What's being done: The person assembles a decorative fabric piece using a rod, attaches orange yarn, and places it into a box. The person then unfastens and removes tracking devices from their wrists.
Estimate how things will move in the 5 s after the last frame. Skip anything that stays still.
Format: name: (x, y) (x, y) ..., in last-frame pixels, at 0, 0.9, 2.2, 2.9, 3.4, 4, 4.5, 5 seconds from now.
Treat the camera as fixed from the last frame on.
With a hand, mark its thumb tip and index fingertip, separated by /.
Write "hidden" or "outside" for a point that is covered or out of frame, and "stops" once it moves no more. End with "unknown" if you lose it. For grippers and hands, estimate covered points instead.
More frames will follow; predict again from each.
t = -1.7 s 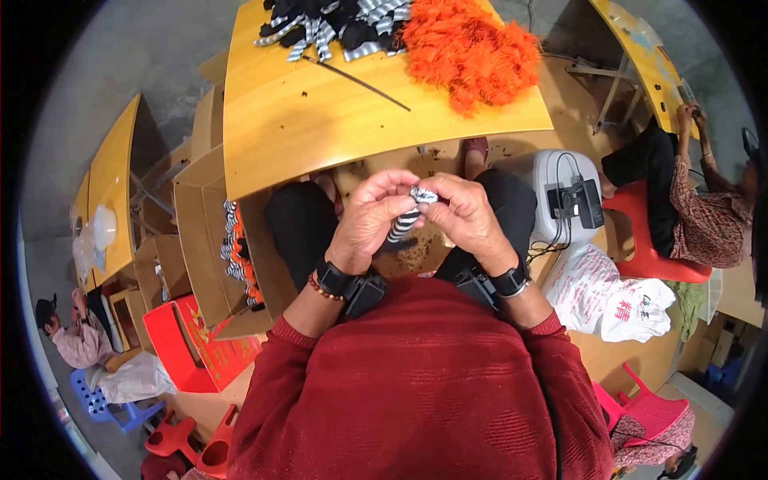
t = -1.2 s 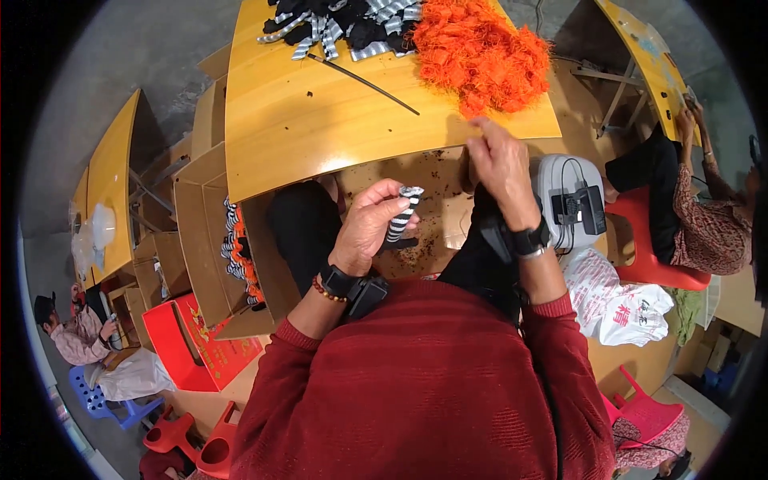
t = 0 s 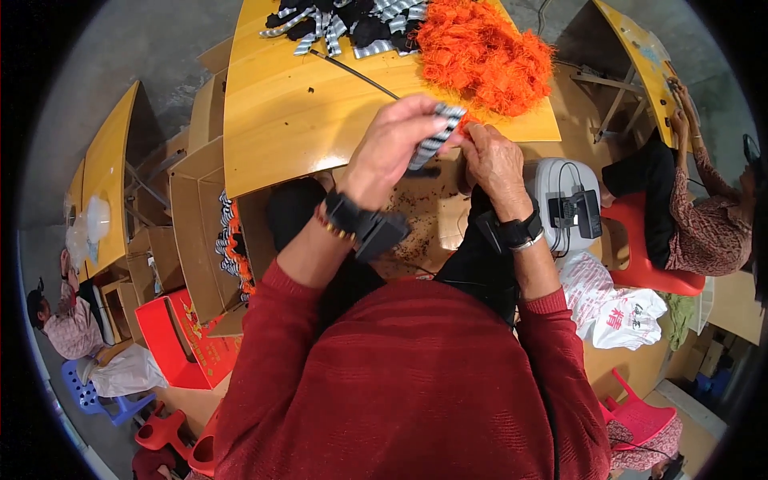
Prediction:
black-and-white striped fabric leg: (432, 142) (424, 143) (409, 230) (399, 235) (390, 231) (394, 238) (385, 239) (386, 235)
orange fuzzy yarn ring: (466, 125) (484, 164) (429, 197) (421, 204) (394, 196) (402, 201) (388, 206) (390, 207)
black wrist tracker with strap: (379, 233) (382, 207) (369, 288) (364, 294) (372, 292) (368, 298) (368, 302) (364, 304)
left hand: (440, 119)/(446, 114) (444, 116)/(453, 113) (425, 213)/(433, 205) (416, 212)/(420, 210) (396, 199)/(395, 200) (403, 209)/(403, 202) (386, 206)/(379, 199) (380, 205)/(379, 197)
right hand: (464, 141)/(471, 133) (498, 164)/(494, 164) (442, 198)/(433, 197) (430, 212)/(429, 215) (399, 216)/(407, 217) (409, 212)/(417, 217) (393, 226)/(402, 222) (421, 211)/(423, 211)

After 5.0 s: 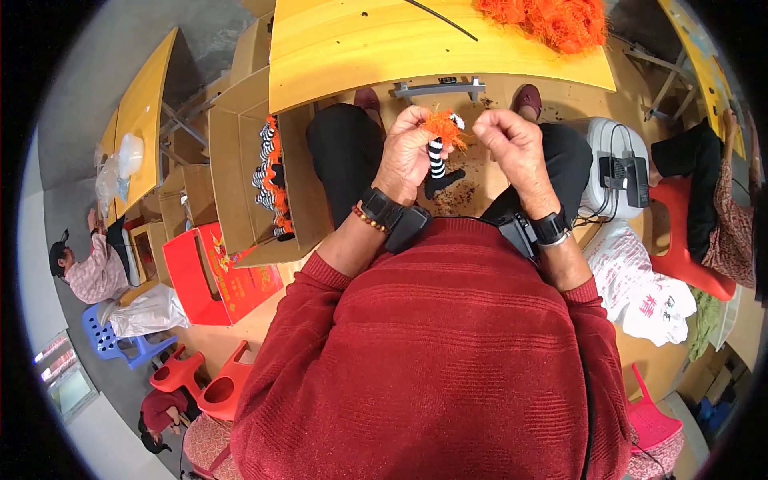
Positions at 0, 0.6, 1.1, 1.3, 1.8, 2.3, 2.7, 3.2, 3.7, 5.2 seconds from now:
black-and-white striped fabric leg: (437, 156) (446, 158) (468, 160) (475, 132) (478, 132) (479, 129) (475, 134) (475, 138) (482, 136) (455, 163)
orange fuzzy yarn ring: (443, 127) (460, 137) (479, 137) (454, 143) (468, 152) (466, 151) (468, 160) (465, 158) (464, 153) (435, 187)
black wrist tracker with strap: (406, 228) (403, 225) (405, 225) (389, 223) (410, 229) (404, 225) (405, 225) (400, 226) (402, 230) (380, 239)
left hand: (432, 123)/(432, 116) (442, 133)/(446, 127) (459, 144)/(466, 139) (440, 147)/(445, 140) (476, 148)/(488, 142) (464, 136)/(479, 147) (467, 138)/(480, 136) (470, 158)/(477, 158) (469, 160)/(475, 154) (437, 188)/(445, 183)
right hand: (476, 132)/(478, 133) (488, 134)/(489, 138) (517, 108)/(513, 109) (531, 105)/(526, 109) (506, 88)/(504, 95) (494, 111)/(487, 111) (474, 116)/(474, 121) (483, 109)/(480, 111) (508, 100)/(498, 100) (490, 116)/(482, 124)

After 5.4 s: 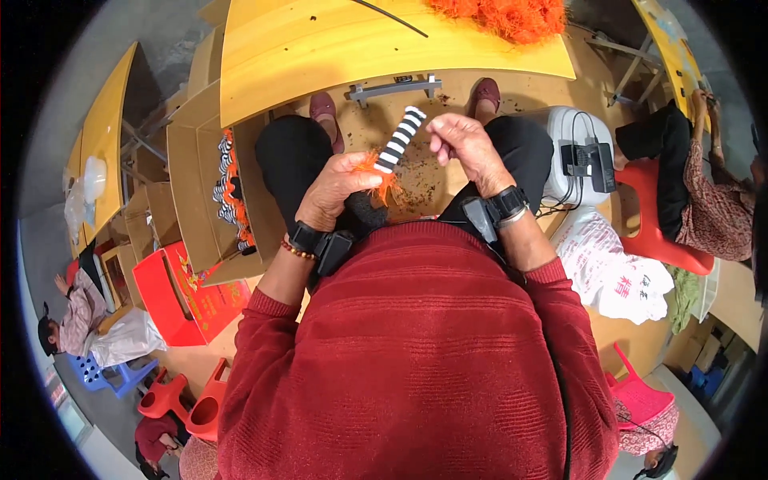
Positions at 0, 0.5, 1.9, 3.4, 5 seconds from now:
black-and-white striped fabric leg: (394, 151) (422, 142) (198, 167) hidden hidden
orange fuzzy yarn ring: (378, 179) (407, 171) (203, 152) hidden hidden
black wrist tracker with strap: (332, 251) (350, 244) (255, 244) hidden (273, 171)
left hand: (381, 179)/(390, 170) (412, 171)/(421, 164) (206, 171)/(209, 163) (395, 246)/(402, 192) outside
right hand: (439, 121)/(430, 130) (426, 116)/(425, 124) (442, 115)/(436, 120) (533, 178)/(536, 181) unknown

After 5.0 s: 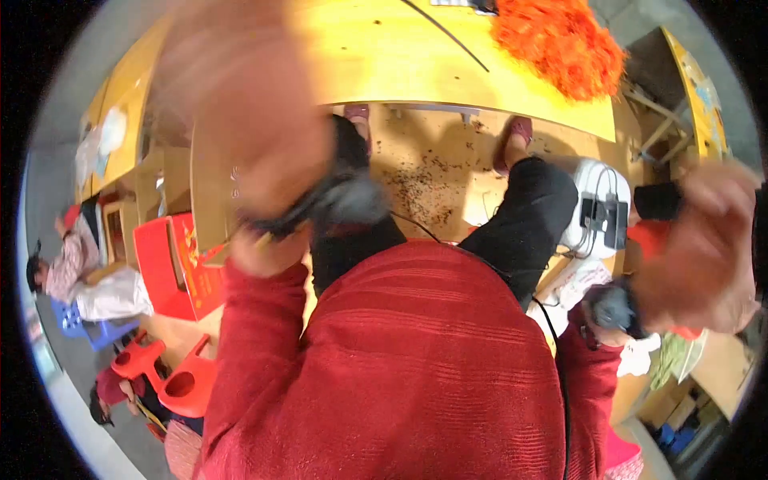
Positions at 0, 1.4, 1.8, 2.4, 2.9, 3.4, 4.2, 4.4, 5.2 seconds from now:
black wrist tracker with strap: (348, 202) (337, 225) (348, 240) (316, 200) (323, 169) (329, 179) (363, 166) (371, 176) (359, 170)
left hand: outside outside outside (300, 15)/outside (329, 42)/(369, 37) (376, 55)/(385, 55) (408, 31)/(413, 37) (413, 37)/(419, 42) (419, 62)/(426, 68)

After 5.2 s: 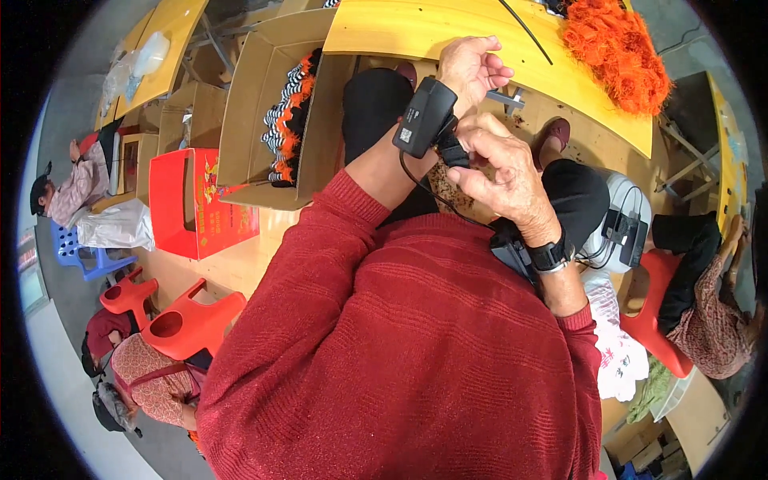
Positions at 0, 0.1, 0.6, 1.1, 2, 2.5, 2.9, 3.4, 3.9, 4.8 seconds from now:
black wrist tracker with strap: (425, 116) (426, 116) (418, 97) (438, 105) (442, 106) (448, 110) (451, 100) (492, 77) (435, 93) (477, 58)
left hand: (491, 39)/(495, 47) (491, 39)/(496, 47) (492, 36)/(498, 44) (498, 25)/(497, 27) (492, 26)/(492, 28) (490, 24)/(490, 27) (502, 29)/(503, 33) (524, 78)/(526, 80) (476, 98)/(476, 81) (446, 88)/(479, 88)
right hand: (457, 167)/(467, 150) (465, 168)/(465, 158) (473, 148)/(464, 122) (463, 125)/(458, 134) (474, 148)/(470, 137) (466, 151)/(466, 143) (480, 131)/(471, 127) (522, 91)/(515, 90) (476, 112)/(468, 110) (506, 90)/(498, 91)

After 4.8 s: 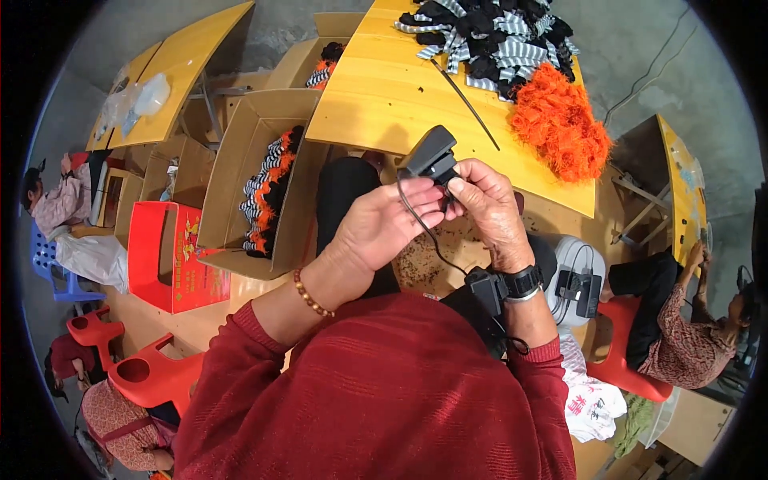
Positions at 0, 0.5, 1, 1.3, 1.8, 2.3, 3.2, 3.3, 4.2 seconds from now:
black wrist tracker with strap: (431, 156) (418, 124) (410, 85) (419, 80) (406, 86) stops
left hand: (404, 183)/(432, 180) (392, 99)/(418, 108) (419, 88)/(410, 74) (422, 88)/(412, 69) (414, 94)/(396, 65) (461, 127)/(460, 110) (502, 229)/(514, 220) (503, 226)/(512, 216) (497, 230)/(515, 211)
right hand: (453, 182)/(447, 183) (442, 124)/(438, 116) (430, 86)/(427, 78) (433, 86)/(429, 74) (504, 94)/(503, 89) (476, 101)/(474, 101) (429, 171)/(431, 171) (428, 174)/(429, 174) (392, 180)/(383, 172)

